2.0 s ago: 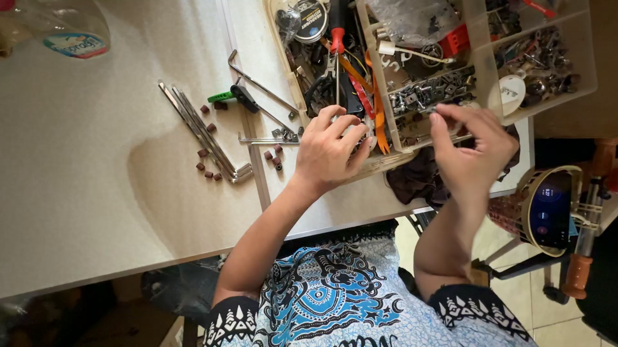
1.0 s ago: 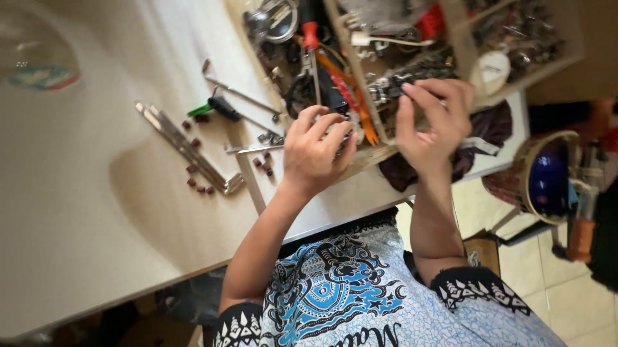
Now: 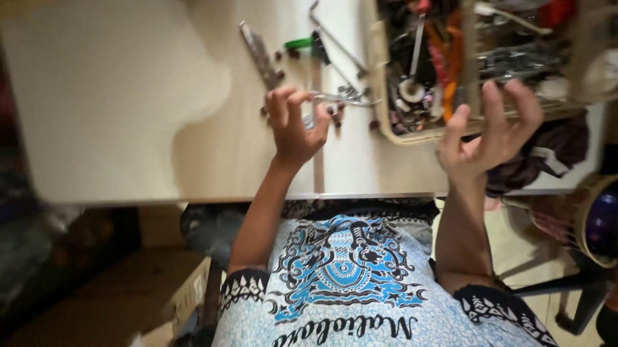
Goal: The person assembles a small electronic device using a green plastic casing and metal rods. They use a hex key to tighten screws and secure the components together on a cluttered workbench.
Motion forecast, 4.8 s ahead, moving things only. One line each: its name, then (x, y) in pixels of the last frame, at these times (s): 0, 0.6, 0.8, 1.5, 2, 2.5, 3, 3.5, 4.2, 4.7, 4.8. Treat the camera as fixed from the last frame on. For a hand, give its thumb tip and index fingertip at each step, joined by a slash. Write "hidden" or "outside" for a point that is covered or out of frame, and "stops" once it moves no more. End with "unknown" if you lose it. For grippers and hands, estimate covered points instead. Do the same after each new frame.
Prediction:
small metal clip: hidden hidden hidden (461, 106) (464, 116) (490, 107) (519, 99) hidden hidden hidden hidden
left hand: (318, 105)/(308, 97) (335, 91)/(332, 98) (332, 88)/(332, 90) (453, 106)/(461, 95) (451, 119)/(473, 97) (427, 99)/(427, 76) (437, 109)/(415, 102) (440, 107)/(420, 99) (447, 103)/(422, 97) (374, 90)/(367, 85) (353, 85)/(353, 74)
right hand: (465, 111)/(488, 87) (419, 94)/(419, 70) (413, 97)/(417, 72) (458, 105)/(471, 103) (458, 119)/(470, 118) (488, 113)/(501, 110) (516, 102)/(529, 100) (494, 106)/(484, 109) (521, 133)/(491, 135) (481, 99)/(468, 93) (472, 95)/(465, 85)

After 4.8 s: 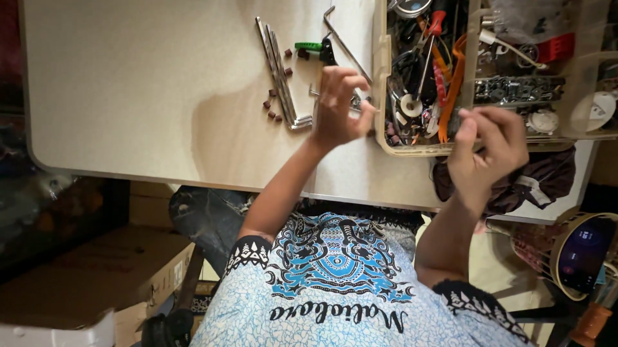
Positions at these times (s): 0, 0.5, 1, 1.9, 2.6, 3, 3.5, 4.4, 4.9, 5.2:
small metal clip: hidden hidden hidden (372, 106) (381, 106) (395, 105) (505, 118) hidden hidden hidden
left hand: (363, 97)/(364, 86) (367, 108)/(367, 90) (370, 111)/(364, 102) (370, 99)/(367, 98) (374, 107)/(378, 101) (377, 111)/(379, 98) (385, 125)/(384, 92) (370, 112)/(374, 95) (357, 106)/(371, 87) (362, 103)/(372, 84)
right hand: (470, 119)/(465, 109) (454, 109)/(454, 98) (442, 109)/(443, 100) (401, 108)/(405, 98) (381, 112)/(386, 101) (398, 112)/(404, 103) (502, 128)/(513, 121) (497, 128)/(501, 124) (498, 119)/(497, 114) (450, 107)/(455, 97)

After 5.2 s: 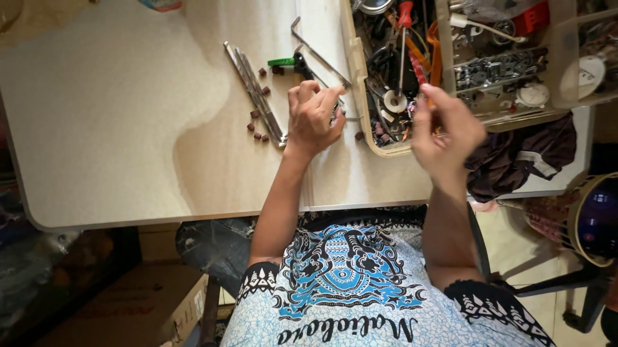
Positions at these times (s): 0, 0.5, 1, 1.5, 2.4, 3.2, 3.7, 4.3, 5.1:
small metal clip: hidden (343, 94) (344, 106) (354, 111) (476, 118) (466, 108) hidden hidden hidden
left hand: (338, 108)/(343, 89) (339, 96)/(335, 86) (344, 115)/(329, 88) (345, 115)/(336, 89) (363, 122)/(359, 100) (365, 128)/(360, 105) (333, 119)/(314, 88) (335, 108)/(336, 82) (348, 116)/(345, 114)
right hand: (422, 100)/(424, 91) (401, 102)/(401, 89) (366, 114)/(362, 100) (364, 115)/(365, 103) (477, 120)/(484, 117) (468, 110)/(474, 108) (488, 127)/(505, 122) (554, 330)/outside (475, 101)/(511, 96)

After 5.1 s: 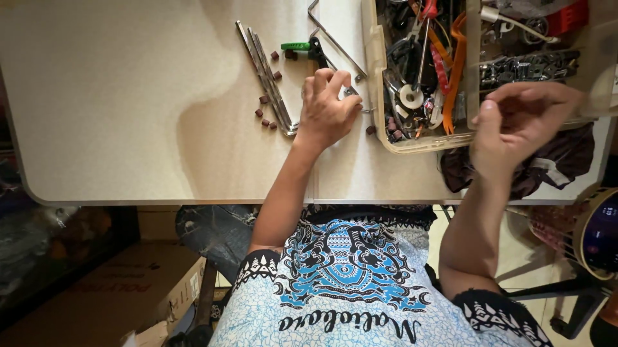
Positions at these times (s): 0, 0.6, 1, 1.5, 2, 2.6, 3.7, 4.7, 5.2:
small metal clip: hidden (361, 106) (369, 121) (369, 121) (373, 105) (397, 126) (474, 115) hidden hidden
left hand: (359, 107)/(357, 105) (355, 102)/(356, 99) (366, 124)/(361, 118) (367, 126)/(368, 115) (351, 109)/(358, 100) (368, 122)/(375, 102) (371, 128)/(376, 110) (350, 104)/(348, 76) (349, 89)/(344, 53)
right hand: (490, 101)/(529, 97) (404, 114)/(414, 99) (373, 123)/(375, 110) (374, 120)/(374, 113) (374, 112)/(377, 102) (401, 131)/(408, 122) (478, 119)/(486, 115) (504, 115)/(507, 113) (410, 101)/(411, 94)

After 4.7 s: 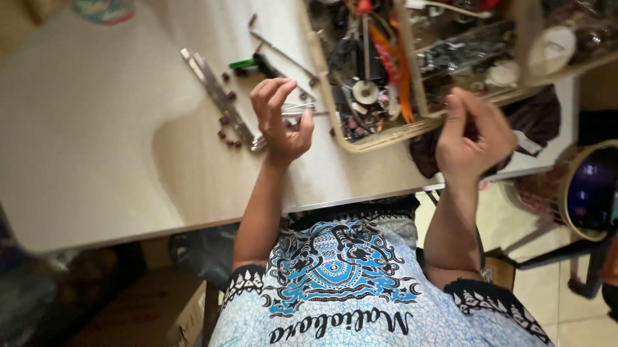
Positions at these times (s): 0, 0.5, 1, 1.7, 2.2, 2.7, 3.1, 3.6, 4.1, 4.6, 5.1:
small metal clip: hidden hidden hidden hidden (319, 99) (334, 107) (335, 113) (372, 116) (435, 124) (443, 135) (454, 114)
left hand: (305, 111)/(293, 86) (307, 95)/(289, 63) (308, 98)/(297, 67) (303, 97)/(294, 73) (322, 102)/(309, 95) (322, 108)/(325, 104) (325, 111)/(322, 112) (357, 113)/(349, 109) (350, 115)/(344, 106) (352, 117)/(350, 106) (353, 117)/(351, 106)
right hand: (456, 96)/(458, 93) (357, 99)/(355, 94) (352, 108)/(346, 100) (352, 108)/(347, 97) (349, 109)/(342, 94) (342, 114)/(338, 100) (343, 117)/(342, 108) (377, 122)/(382, 110) (436, 131)/(442, 121) (443, 141)/(449, 132) (455, 119)/(464, 112)

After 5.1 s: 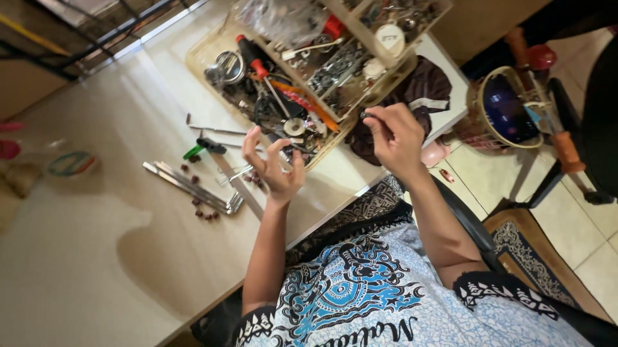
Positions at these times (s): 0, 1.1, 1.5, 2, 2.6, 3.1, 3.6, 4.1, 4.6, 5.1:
small metal clip: (364, 115) (350, 104) (352, 103) hidden hidden hidden hidden hidden hidden hidden
small metal clip: (251, 140) (251, 140) (251, 140) (251, 140) (251, 140) (253, 141) (244, 137) (226, 143) (235, 151) (243, 151)
left hand: (294, 151)/(287, 143) (300, 159)/(290, 148) (298, 161)/(288, 152) (225, 155)/(216, 146) (263, 140)/(241, 117) (254, 139)/(244, 121) (249, 136)/(232, 134) (234, 142)/(220, 137) (225, 151)/(226, 148) (239, 149)/(239, 146)
right hand: (367, 117)/(370, 110) (354, 105)/(355, 99) (356, 107)/(357, 103) (374, 95)/(374, 71) (365, 75)/(379, 71) (365, 80)/(373, 73) (367, 84)/(374, 78) (354, 85)/(359, 73) (300, 135)/(299, 129) (270, 153)/(253, 141)

